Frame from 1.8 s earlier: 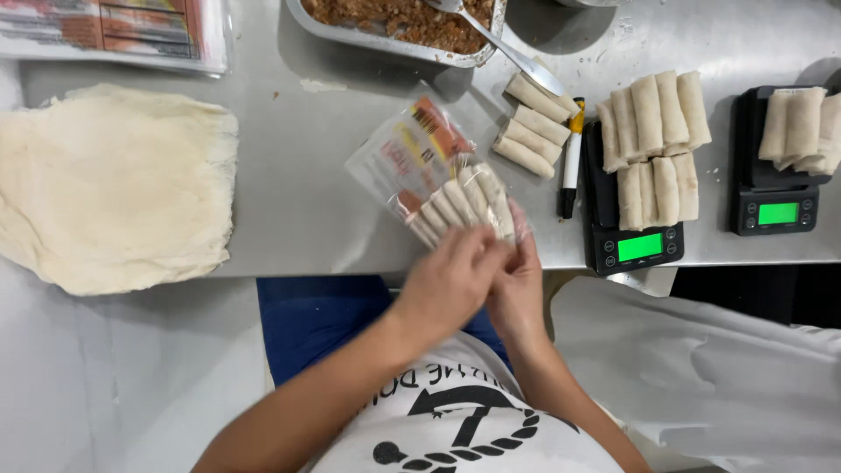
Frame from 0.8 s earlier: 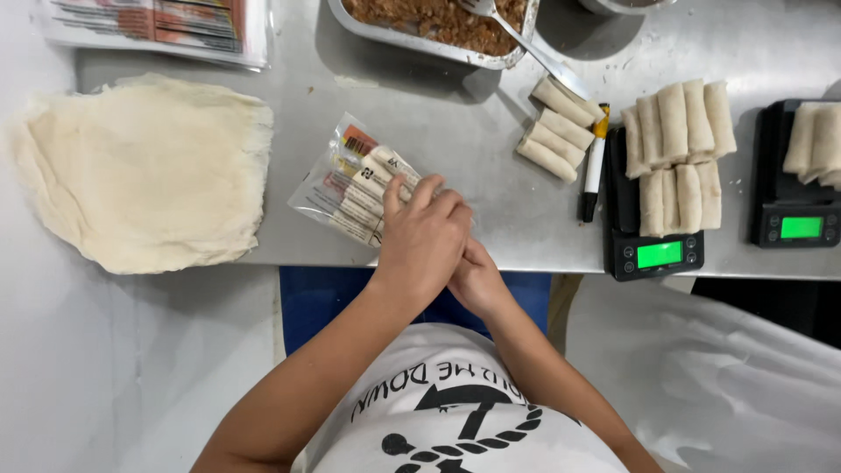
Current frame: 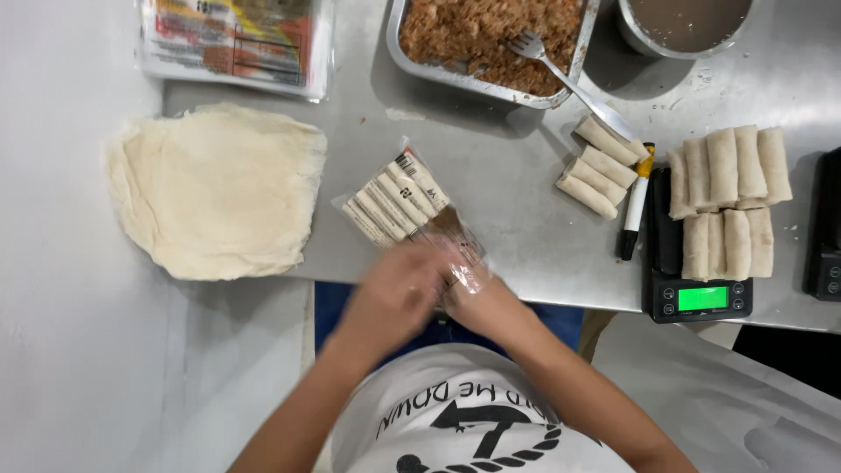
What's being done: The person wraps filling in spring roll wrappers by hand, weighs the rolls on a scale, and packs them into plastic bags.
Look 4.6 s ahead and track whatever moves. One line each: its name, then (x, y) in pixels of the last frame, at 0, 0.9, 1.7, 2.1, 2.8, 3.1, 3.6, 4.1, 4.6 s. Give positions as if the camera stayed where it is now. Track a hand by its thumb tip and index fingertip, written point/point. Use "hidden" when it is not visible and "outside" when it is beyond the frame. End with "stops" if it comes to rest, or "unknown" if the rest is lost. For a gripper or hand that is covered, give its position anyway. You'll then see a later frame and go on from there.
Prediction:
row of spring rolls: (727, 244) (727, 244) (756, 262) (745, 283) (655, 268) (670, 243) (777, 275) (796, 332) (717, 345)
left hand: (436, 278)/(446, 261) (716, 223)/(739, 220) (776, 265)/(778, 257) (763, 290)/(790, 239) (671, 276)/(664, 238) (686, 243)/(678, 215) (785, 285)/(797, 212) (744, 349)/(808, 291) (724, 252)/(723, 252)
right hand: (431, 278)/(424, 246) (752, 242)/(771, 222) (809, 316)/(791, 289) (743, 308)/(748, 265) (765, 234)/(772, 220) (754, 240)/(754, 234) (805, 292)/(783, 241) (778, 326)/(765, 265) (716, 328)/(712, 306)

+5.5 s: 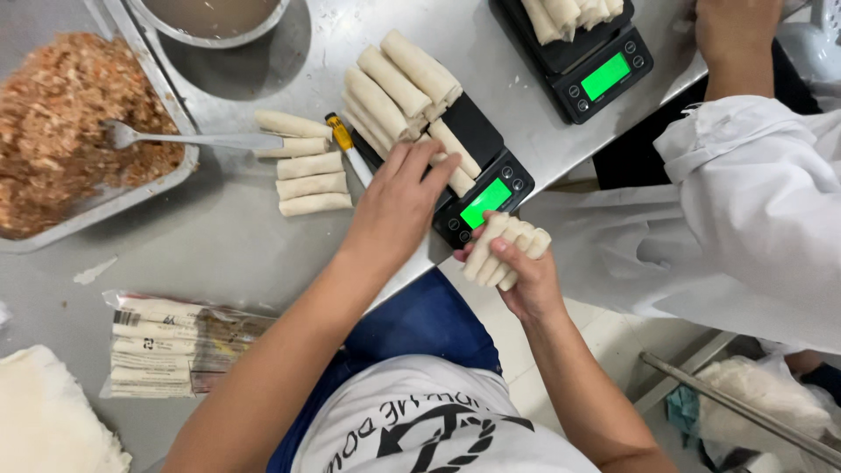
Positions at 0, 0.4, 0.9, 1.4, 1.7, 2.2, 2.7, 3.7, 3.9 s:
printed clear plastic bag: (181, 347) (181, 347) (181, 347) (181, 347) (181, 347) (181, 347) (181, 347) (172, 365) (207, 351)
row of spring rolls: (506, 251) (488, 236) (503, 226) (507, 259) (370, 380) outside outside (294, 348) (297, 361)
left hand: (435, 197)/(452, 177) (436, 209)/(433, 175) (453, 235)/(458, 183) (449, 250)/(446, 198) (283, 426)/(291, 308) outside/(167, 467) outside (203, 415)/(198, 391) (94, 391)/(75, 365)
right hand: (485, 248)/(476, 220) (483, 222)/(474, 191) (483, 213)/(491, 215) (508, 247)/(486, 224) (392, 375)/(382, 313) outside outside (311, 377)/(306, 309) (317, 383)/(313, 323)

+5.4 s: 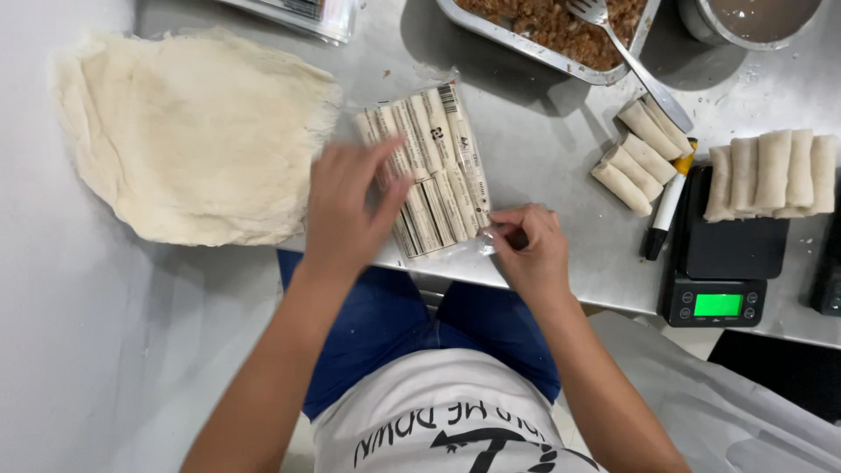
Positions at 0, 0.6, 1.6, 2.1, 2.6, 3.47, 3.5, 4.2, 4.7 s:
printed clear plastic bag: (426, 171) (421, 163) (399, 165) outside hidden hidden hidden hidden outside
row of spring rolls: (436, 210) (426, 202) (389, 203) hidden hidden hidden hidden hidden hidden
printed clear plastic bag: hidden hidden outside outside outside (508, 228) (513, 229) (623, 252) (533, 142)
left hand: (416, 177)/(410, 132) (397, 262)/(409, 217) (389, 232)/(397, 234) outside outside (540, 243)/(546, 235) (544, 244)/(551, 237) (554, 278)/(552, 246) (477, 103)/(487, 79)
right hand: (484, 226)/(494, 214) (411, 239)/(401, 206) (520, 239)/(505, 237) (518, 229)/(507, 226) (526, 234)/(515, 232) (598, 268)/(572, 244) (595, 271)/(568, 241) (640, 235)/(603, 177) (667, 305)/(686, 272)

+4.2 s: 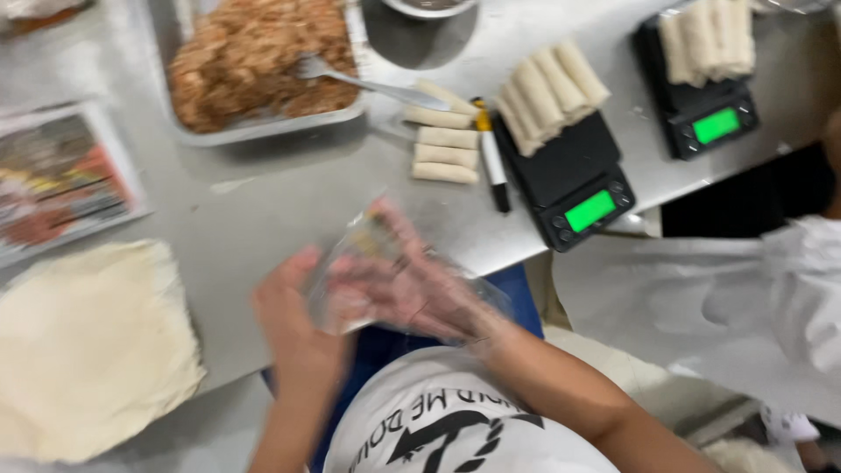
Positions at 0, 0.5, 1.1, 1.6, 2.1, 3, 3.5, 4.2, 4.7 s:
printed clear plastic bag: (388, 273) (241, 254) (216, 251) stops
stack of spring rolls: (549, 96) (549, 96) (558, 86) (377, 220) (386, 218) (379, 214) (391, 188) stops
pair of spring rolls: (445, 164) (445, 164) (445, 164) (445, 164) (445, 164) (449, 207) (614, 101) (587, 94) (587, 94)
single spring roll: (447, 97) (447, 97) (447, 97) (447, 97) (447, 97) (447, 97) (447, 97) (447, 97) (467, 98)
left hand: (374, 312)/(356, 290) (224, 224)/(218, 204) (531, 105)/(555, 45) (375, 274)/(371, 222) (398, 321)/(409, 286) (362, 236)/(389, 219) (418, 111)/(452, 106) (424, 132)/(436, 119) (421, 146)/(422, 141)
right hand: (423, 235)/(397, 191) (543, 242)/(541, 206) (562, 137)/(570, 53) (403, 247)/(394, 205) (582, 246)/(593, 204) (463, 225)/(465, 194) (596, 122)/(635, 88) (541, 91)/(548, 68) (471, 122)/(476, 100)

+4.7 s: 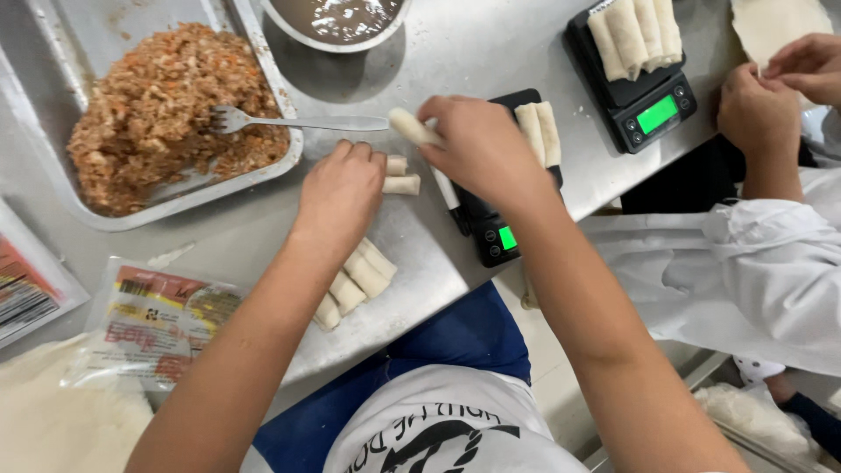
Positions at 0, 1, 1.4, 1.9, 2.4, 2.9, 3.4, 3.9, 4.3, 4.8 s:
stack of spring rolls: (352, 280) (352, 280) (352, 280) (352, 280) (352, 280) (311, 297) (324, 275) stops
pair of spring rolls: (539, 134) (540, 124) (536, 122) (536, 129) (527, 128) (518, 127) stops
single spring roll: (415, 129) (501, 135) stops
pair of spring rolls: (397, 175) (483, 136) (476, 131) (487, 125) (480, 130) (473, 136) stops
row of spring rolls: hidden hidden hidden hidden hidden hidden (354, 316) (409, 357) (395, 348) (433, 325)
left hand: (376, 179)/(377, 174) (461, 188)/(485, 105) (466, 150)/(452, 116) (505, 211)/(526, 96) (525, 184)/(522, 78) (310, 320)/(315, 317) (266, 347)/(270, 295) (386, 386)/(368, 343) (341, 334)/(337, 311) (353, 286)/(373, 265)
right hand: (423, 153)/(424, 129) (520, 173)/(544, 95) (521, 169)/(539, 102) (524, 183)/(543, 105) (535, 161)/(528, 115) (341, 278)/(338, 219) (347, 311)/(323, 288) (390, 359)/(365, 321) (367, 348)/(352, 307) (411, 325)/(397, 297)

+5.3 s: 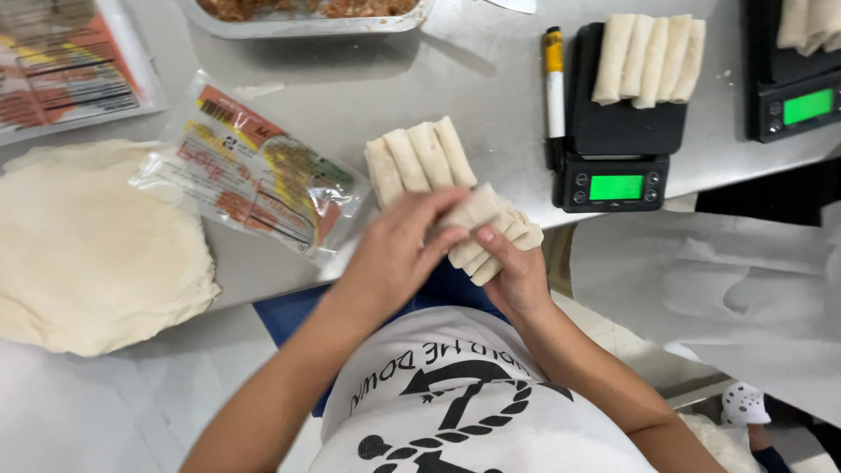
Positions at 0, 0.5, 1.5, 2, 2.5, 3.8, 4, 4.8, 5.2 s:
row of spring rolls: (494, 242) (509, 242) (482, 244) (487, 235) (461, 185) (322, 303) (188, 268) (362, 310) (353, 239)
left hand: (466, 234)/(465, 186) (432, 153)/(442, 158) (433, 254)/(440, 203) (391, 209)/(387, 204) (360, 224)/(315, 176) (319, 357)/(228, 261) (226, 321)/(103, 231) (295, 242)/(290, 236) (297, 273)/(305, 255)
right hand: (479, 223)/(477, 201) (490, 235)/(483, 201) (452, 247)/(466, 201) (478, 228)/(475, 194) (454, 179)/(450, 142) (325, 326)/(314, 245) (291, 396)/(252, 251) (389, 324)/(363, 255) (353, 277)/(380, 204)

